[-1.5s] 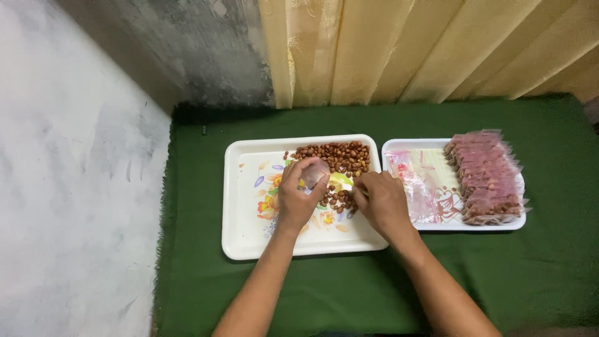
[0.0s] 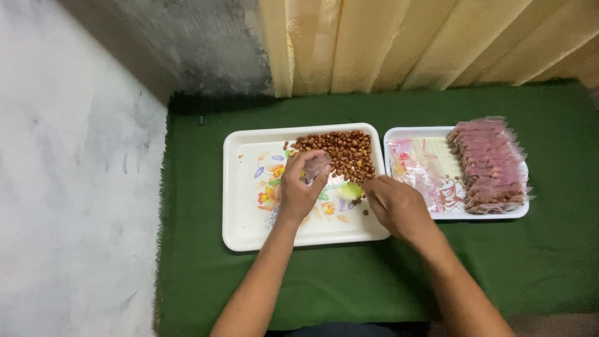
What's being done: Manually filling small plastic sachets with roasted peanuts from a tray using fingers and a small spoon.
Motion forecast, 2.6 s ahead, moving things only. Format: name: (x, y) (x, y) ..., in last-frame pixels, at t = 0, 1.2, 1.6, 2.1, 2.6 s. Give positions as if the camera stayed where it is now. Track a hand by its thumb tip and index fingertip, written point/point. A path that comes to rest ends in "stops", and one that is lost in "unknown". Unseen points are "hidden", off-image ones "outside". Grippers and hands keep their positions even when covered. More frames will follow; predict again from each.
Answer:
small clear plastic sachet: (316, 168) (321, 170) (324, 173) (328, 178) (334, 183)
small green plastic spoon: (353, 191) (362, 192) (356, 183) (374, 177) (359, 178)
left hand: (329, 169)/(323, 154) (335, 172)/(328, 157) (339, 175)/(333, 160) (342, 181)/(338, 165) (347, 189)/(345, 168)
right hand: (370, 195)/(362, 192) (377, 198)/(374, 194) (369, 187)/(368, 184) (384, 184)/(384, 177) (375, 185)/(372, 175)

